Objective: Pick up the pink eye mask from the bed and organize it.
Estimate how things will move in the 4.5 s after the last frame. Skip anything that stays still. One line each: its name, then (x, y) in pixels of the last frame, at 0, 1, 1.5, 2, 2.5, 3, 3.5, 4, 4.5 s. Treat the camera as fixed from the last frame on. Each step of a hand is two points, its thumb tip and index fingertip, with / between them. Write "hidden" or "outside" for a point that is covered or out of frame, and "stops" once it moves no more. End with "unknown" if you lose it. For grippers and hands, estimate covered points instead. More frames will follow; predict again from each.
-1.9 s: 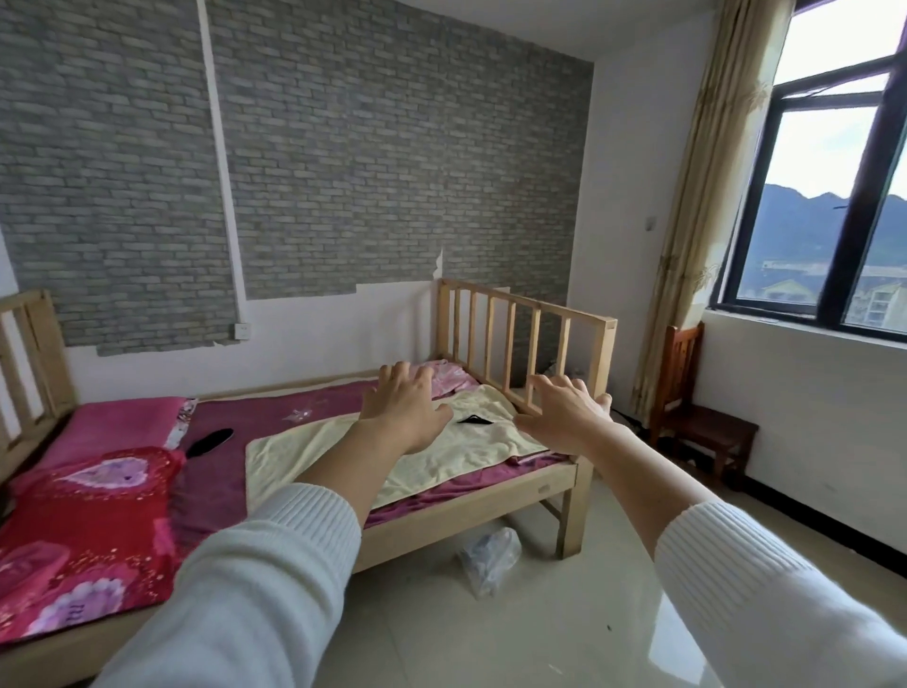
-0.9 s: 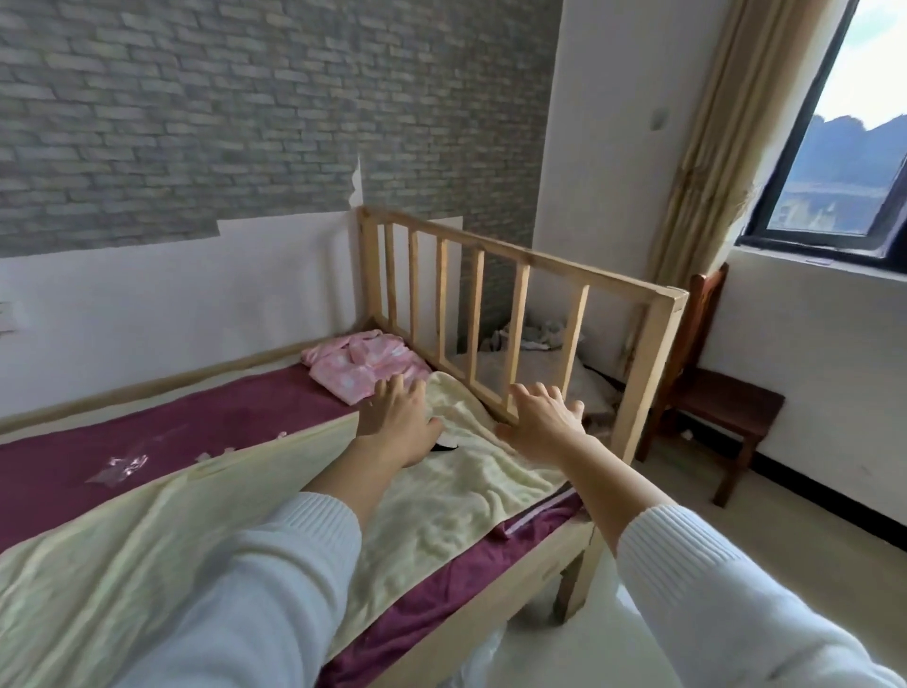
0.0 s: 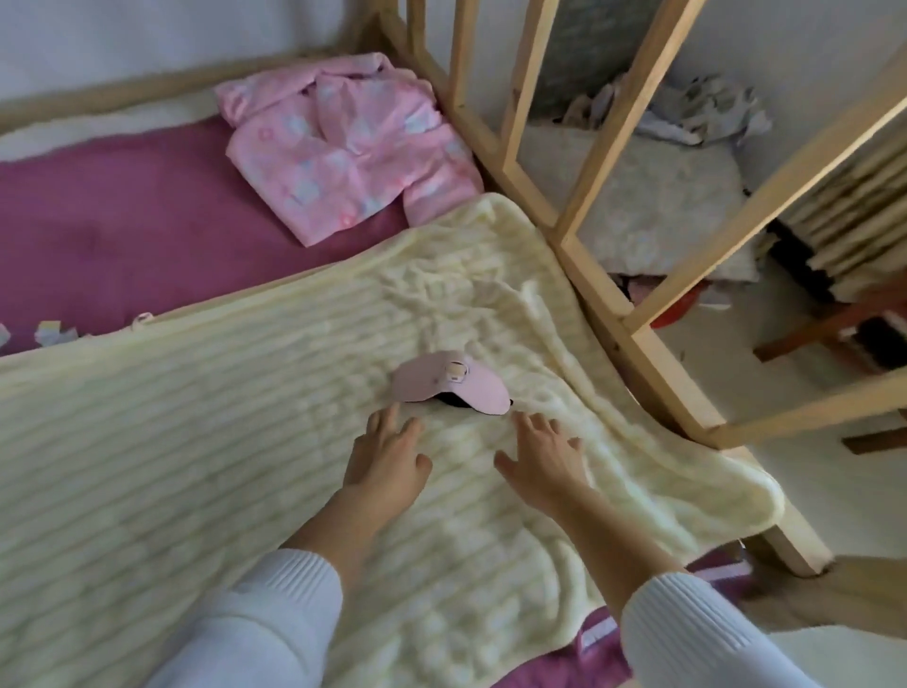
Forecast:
pink eye mask with black strap: (452, 383) (450, 635) hidden hidden hidden hidden hidden hidden hidden
left hand: (420, 450)/(418, 423) (441, 643)/(441, 571) unknown
right hand: (499, 448)/(514, 416) (552, 632)/(509, 637) unknown

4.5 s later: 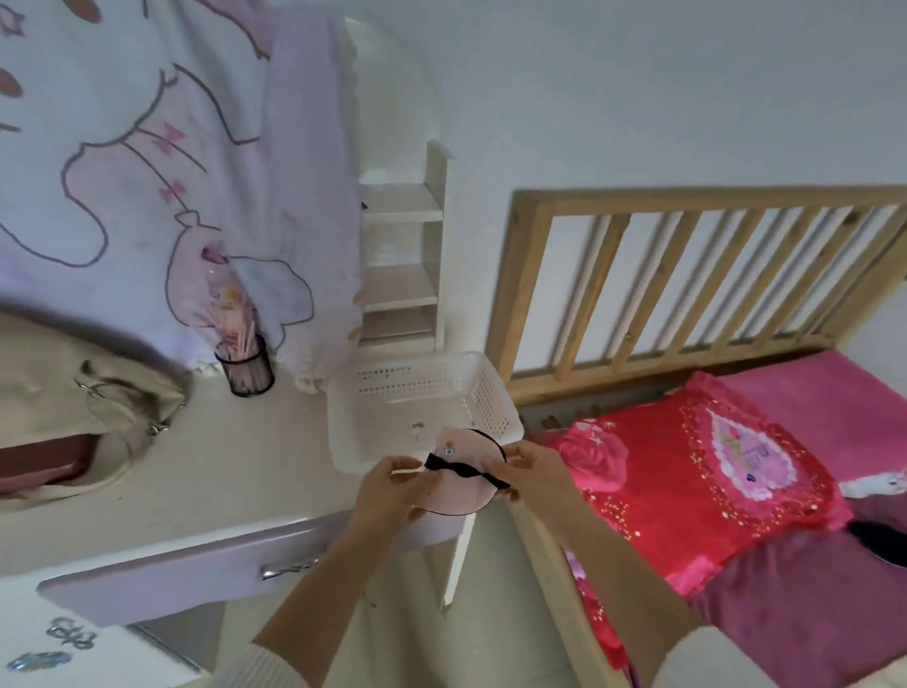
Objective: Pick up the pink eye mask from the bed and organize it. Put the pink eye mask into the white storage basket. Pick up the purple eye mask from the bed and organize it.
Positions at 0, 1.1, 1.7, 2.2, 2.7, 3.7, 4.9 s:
pink eye mask with black strap: (461, 472) hidden hidden hidden hidden hidden (393, 438)
purple eye mask with black back: (882, 542) (882, 542) (882, 542) (882, 542) (882, 542) (890, 491) (703, 484)
left hand: (435, 474)/(426, 468) (421, 396)/(411, 360) (734, 494)/(736, 471) (814, 499)/(816, 484) (776, 521)/(793, 499) (898, 477)/(890, 488) (698, 474)/(683, 467)
right hand: (486, 464)/(491, 467) (465, 396)/(468, 395) (813, 539)/(818, 542) (899, 556)/(904, 558) (860, 550)/(898, 550) outside outside

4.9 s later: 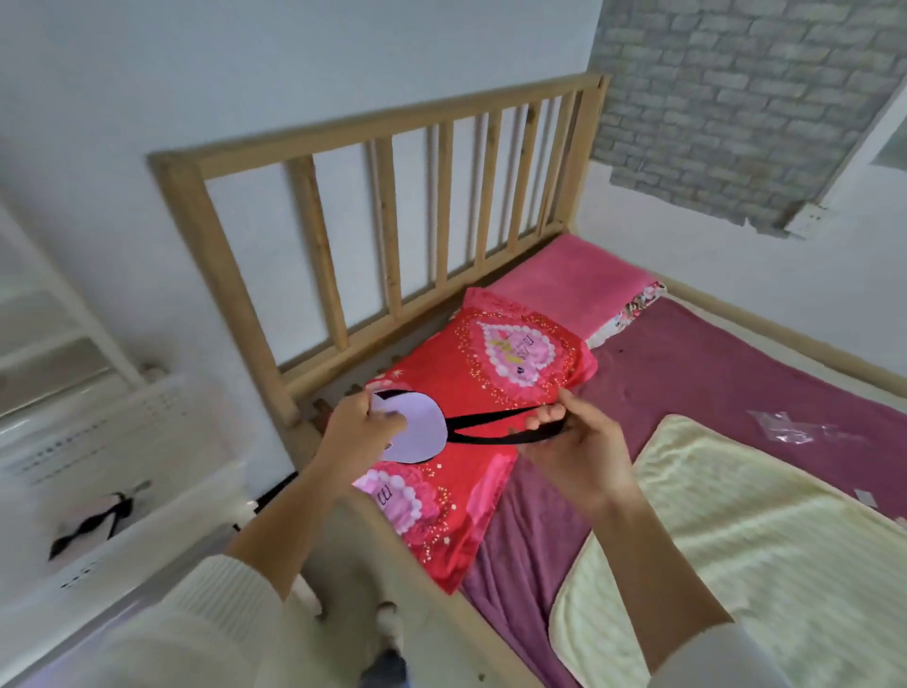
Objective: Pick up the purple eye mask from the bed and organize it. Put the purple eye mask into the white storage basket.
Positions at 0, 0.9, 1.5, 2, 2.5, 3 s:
purple eye mask with black back: (408, 427) (79, 643) outside outside (23, 468) (160, 466)
left hand: (399, 420)/(381, 421) (76, 645)/(98, 613) outside outside outside (86, 509)/(94, 500)
right hand: (550, 396)/(554, 409) (146, 623)/(141, 608) outside outside (61, 457)/(60, 449) (171, 437)/(164, 448)

